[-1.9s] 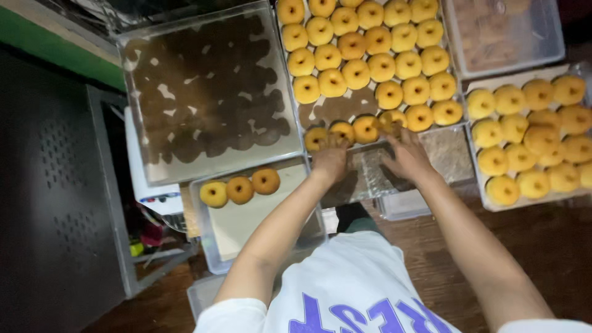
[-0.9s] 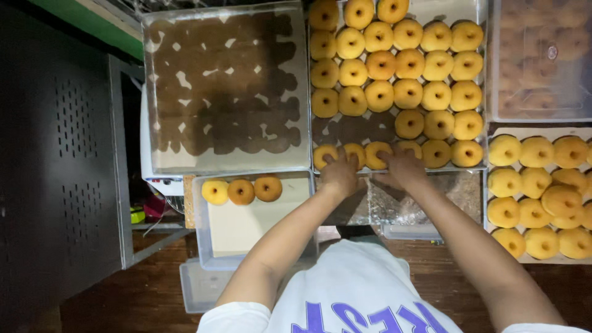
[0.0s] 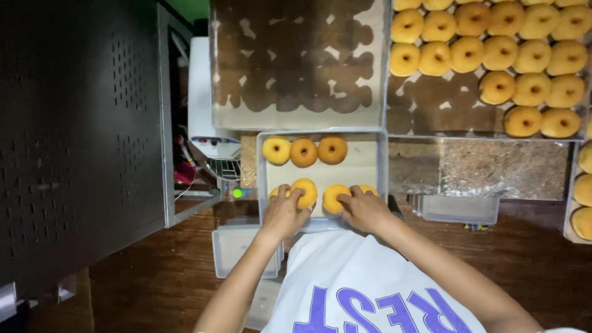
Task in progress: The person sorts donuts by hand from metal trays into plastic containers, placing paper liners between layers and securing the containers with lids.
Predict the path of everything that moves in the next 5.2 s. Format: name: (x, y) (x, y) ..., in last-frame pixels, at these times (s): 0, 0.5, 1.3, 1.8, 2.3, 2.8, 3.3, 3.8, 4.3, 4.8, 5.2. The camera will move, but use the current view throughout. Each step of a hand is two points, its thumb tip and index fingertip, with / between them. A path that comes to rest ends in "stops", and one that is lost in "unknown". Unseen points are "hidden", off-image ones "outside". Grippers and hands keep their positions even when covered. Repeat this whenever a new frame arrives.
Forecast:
yellow donut: (279, 195) (280, 200) (279, 208) stops
yellow donut: (303, 192) (307, 204) stops
yellow donut: (365, 196) (363, 203) hidden hidden (364, 208) stops
yellow donut: (497, 87) (497, 87) (500, 84) (500, 87) (504, 67) (282, 187) (275, 176) stops
yellow donut: (531, 89) (531, 89) (538, 85) (537, 87) (528, 66) (307, 186) (302, 178) stops
yellow donut: (523, 121) (523, 121) (524, 120) (528, 122) (517, 124) (346, 179) (340, 174) (330, 174) (332, 179) stops
yellow donut: (560, 123) (560, 123) (560, 123) (560, 123) (560, 123) (560, 123) (560, 123) (560, 123) (560, 123) (558, 123) (481, 132)
left hand: (310, 216)/(305, 199) (311, 207)/(308, 197) (557, 101)/(548, 88) (565, 104)/(536, 99) (557, 83)/(530, 73) (314, 204)/(308, 192) (302, 198)/(303, 186) (302, 200)/(300, 183) (346, 191)/(346, 177) (351, 178)/(348, 165) (348, 177)/(347, 155)
right hand: (343, 217)/(341, 206) (345, 208)/(348, 198) (507, 132)/(512, 119) (535, 128)/(530, 128) (516, 136)/(536, 117) (346, 202)/(339, 192) (339, 207)/(326, 186) (331, 205)/(322, 186) (469, 119)/(472, 110) (545, 116)/outside (471, 155)/(474, 139)

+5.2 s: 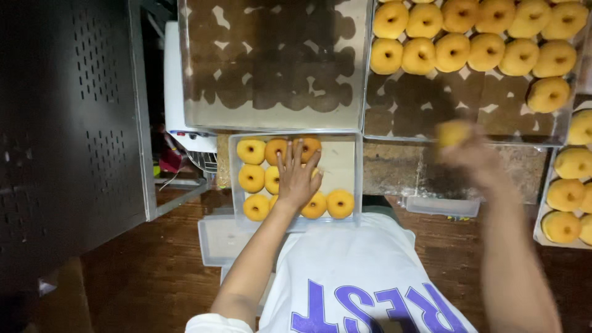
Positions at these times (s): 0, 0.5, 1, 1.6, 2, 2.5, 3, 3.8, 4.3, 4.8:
yellow donut: (453, 135) (340, 183) (338, 181) (338, 181) (338, 181) (338, 181) (338, 181) (338, 181) (338, 181) (333, 185)
yellow donut: (549, 94) (549, 94) (548, 89) (357, 146) (334, 151) (331, 153) (331, 153) (331, 153) (331, 153) (326, 158)
yellow donut: (386, 56) (386, 56) (386, 56) (386, 56) (386, 56) (381, 57) (336, 115) (299, 142) (273, 151) (264, 152)
left hand: (321, 177)/(320, 156) (326, 185)/(327, 165) (336, 196)/(332, 174) (335, 185)/(329, 169) (331, 181)/(329, 164) (301, 185)/(293, 170) (282, 183)/(273, 171) (292, 154)/(273, 140) (275, 161)/(263, 149) (258, 170)/(242, 155)
right hand: (439, 162)/(444, 144) (333, 198)/(331, 176) (530, 90)/(568, 81) (352, 162)/(366, 140) (345, 158)/(346, 146) (367, 83)/(380, 62) (331, 139)/(339, 123) (347, 155)/(371, 138) (355, 175)/(360, 167) (342, 206)/(332, 206)

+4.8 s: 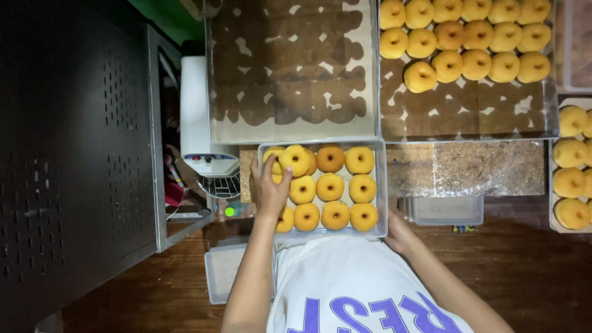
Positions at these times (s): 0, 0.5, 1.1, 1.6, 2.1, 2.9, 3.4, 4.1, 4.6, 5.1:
clear plastic container: (322, 191) (324, 192) (322, 194) (310, 202) (328, 185) (330, 197) (332, 197) (334, 195) (334, 197) (324, 192)
clear plastic lid: hidden hidden hidden (419, 201) (531, 207) (333, 188) (332, 192) (334, 191) (335, 194) (325, 190)
yellow donut: (283, 219) (285, 218) (279, 220) (272, 233) (289, 218) (295, 224) (294, 226) (294, 226) (292, 224) (287, 221)
yellow donut: (306, 216) (304, 217) (306, 220) (299, 230) (317, 215) (319, 220) (319, 221) (319, 221) (319, 221) (312, 218)
yellow donut: (335, 215) (334, 217) (335, 220) (329, 228) (347, 212) (347, 217) (347, 217) (347, 218) (347, 218) (341, 216)
yellow donut: (364, 216) (362, 220) (363, 223) (358, 229) (375, 211) (374, 214) (375, 215) (375, 217) (375, 219) (367, 218)
yellow donut: hidden hidden (277, 191) (266, 205) (284, 189) (286, 196) (287, 197) (287, 197) (286, 193) (282, 190)
yellow donut: (302, 190) (304, 189) (303, 192) (294, 203) (312, 189) (311, 194) (312, 196) (313, 196) (313, 193) (310, 190)
yellow donut: (330, 187) (330, 188) (331, 191) (322, 200) (338, 184) stops
yellow donut: (362, 189) (362, 191) (364, 194) (355, 200) (373, 184) (371, 188) stops
yellow donut: (359, 159) (361, 163) (364, 166) (352, 172) (370, 158) stops
yellow donut: (295, 160) (297, 158) (280, 163) (268, 178) (287, 168) (282, 171) (284, 171) (285, 171) (287, 166) (284, 163)
left hand: (293, 176)/(277, 162) (310, 176)/(283, 157) (267, 189)/(266, 172) (254, 199)/(253, 189) (272, 189)/(273, 177) (271, 199)/(264, 183) (270, 198)/(267, 187) (269, 151)/(271, 158) (274, 146)/(273, 154) (278, 213)/(271, 211)
right hand: (374, 207)/(363, 210) (373, 214)/(367, 212) (372, 205)/(364, 206) (461, 237)/(466, 233) (570, 276)/(576, 278) (400, 209)/(402, 207) (396, 212)/(399, 210) (395, 143)/(390, 155) (394, 147)/(388, 158) (387, 208)/(382, 210)

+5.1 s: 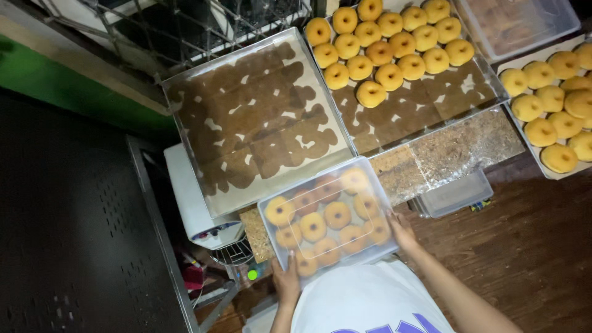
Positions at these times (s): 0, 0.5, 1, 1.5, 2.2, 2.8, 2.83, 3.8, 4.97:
clear plastic container: (327, 223) (326, 214) (431, 113) (537, 36) outside (508, 2) stops
clear plastic lid: (327, 220) (327, 211) (433, 109) (539, 30) outside outside stops
yellow donut: (304, 263) (297, 253) (378, 120) hidden hidden hidden hidden hidden hidden
yellow donut: (327, 252) (324, 244) (409, 132) hidden hidden hidden hidden hidden hidden
yellow donut: (352, 240) (355, 234) (445, 145) hidden hidden hidden hidden hidden hidden
yellow donut: (376, 231) (385, 227) (479, 159) hidden hidden hidden hidden hidden hidden
yellow donut: (289, 235) (282, 222) (392, 85) hidden hidden hidden hidden hidden hidden
yellow donut: (313, 227) (313, 213) (432, 93) (541, 2) outside outside outside hidden hidden
yellow donut: (338, 215) (343, 204) (464, 107) (553, 28) outside outside outside hidden hidden
yellow donut: (366, 205) (376, 196) (495, 126) hidden hidden hidden hidden hidden hidden
yellow donut: (354, 180) (365, 168) (512, 92) hidden hidden hidden hidden hidden hidden
yellow donut: (279, 211) (273, 193) (396, 58) outside outside stops
left hand: (292, 259)/(285, 260) (280, 254)/(275, 248) (370, 134)/(339, 120) (383, 149)/(357, 146) (392, 142)/(364, 141) (403, 171)/(392, 150) (402, 171)/(390, 151) (391, 199)/(378, 181) (388, 200)/(379, 190)
right hand: (390, 216)/(387, 219) (398, 220)/(392, 218) (524, 151)/(511, 161) (565, 68)/(559, 75) (526, 34)/(550, 39) (514, 54)/(545, 47) (509, 65)/(533, 59) (480, 252)/(483, 244) (436, 224)/(440, 225)

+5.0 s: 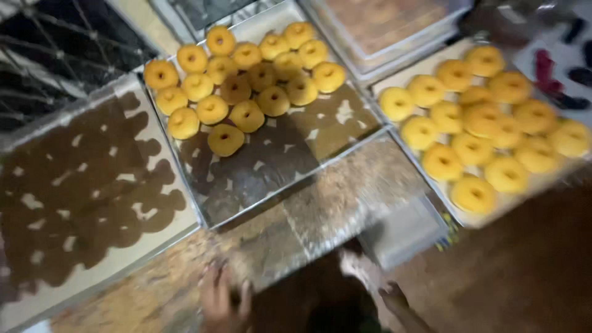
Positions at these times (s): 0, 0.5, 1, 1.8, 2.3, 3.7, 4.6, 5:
clear plastic container: (405, 233) (403, 238) outside outside outside (178, 314) (213, 307) (213, 307)
clear plastic lid: (405, 231) (404, 236) outside outside outside (186, 310) (97, 315) (50, 226)
yellow donut: (226, 140) (226, 140) (226, 140) (226, 140) (224, 144) (201, 184) (221, 168) (192, 271)
left hand: (247, 286)/(229, 273) (239, 286)/(224, 277) outside/(319, 327) outside (99, 308)/(84, 298) (118, 292)/(101, 283) outside outside
right hand: (377, 289)/(385, 286) (397, 269)/(392, 262) outside (226, 267)/(237, 233) (194, 172)/(222, 137) (183, 214)/(177, 176) (196, 186)/(212, 163) (181, 280)/(196, 259)

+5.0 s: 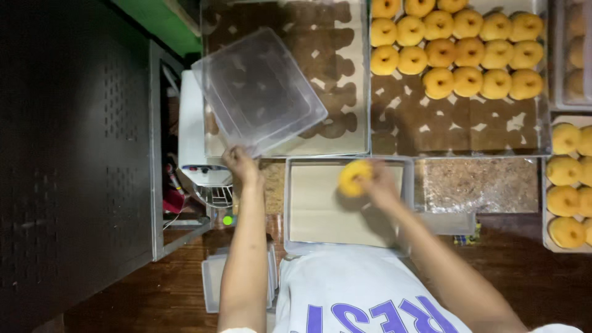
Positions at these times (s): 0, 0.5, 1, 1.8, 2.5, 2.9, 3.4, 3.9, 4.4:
clear plastic lid: (260, 93) (263, 76) stops
yellow donut: (355, 179) (326, 190) (299, 171) (308, 168) stops
yellow donut: (438, 83) (438, 83) (432, 79) (339, 180) (335, 178) (338, 171) stops
yellow donut: (467, 81) (467, 81) (467, 81) (467, 81) (465, 81) (461, 84) (360, 198) (360, 182) (360, 182)
yellow donut: (497, 83) (497, 83) (497, 83) (497, 83) (495, 80) (480, 93) (386, 195) (397, 177) (394, 171)
yellow donut: (384, 60) (384, 60) (384, 60) (384, 60) (384, 60) (384, 60) (383, 60) (382, 62) (373, 96)
yellow donut: (412, 60) (412, 60) (412, 60) (412, 60) (412, 60) (412, 60) (413, 64) (414, 65) (400, 104)
left hand: (246, 153)/(241, 150) (337, 219)/(337, 185) (308, 191)/(313, 172) (349, 191)/(340, 171) (341, 194)/(342, 176) (344, 186)/(342, 168) (402, 85)/(419, 64) (415, 82)/(418, 62) (388, 118)/(408, 96)
right hand: (355, 182)/(361, 172) (326, 194)/(334, 171) (422, 105)/(447, 70) (398, 129)/(409, 101) (470, 108)/(472, 80) (464, 110)/(467, 92) (367, 217)/(363, 202) (371, 204)/(380, 189) (482, 80)/(490, 57)

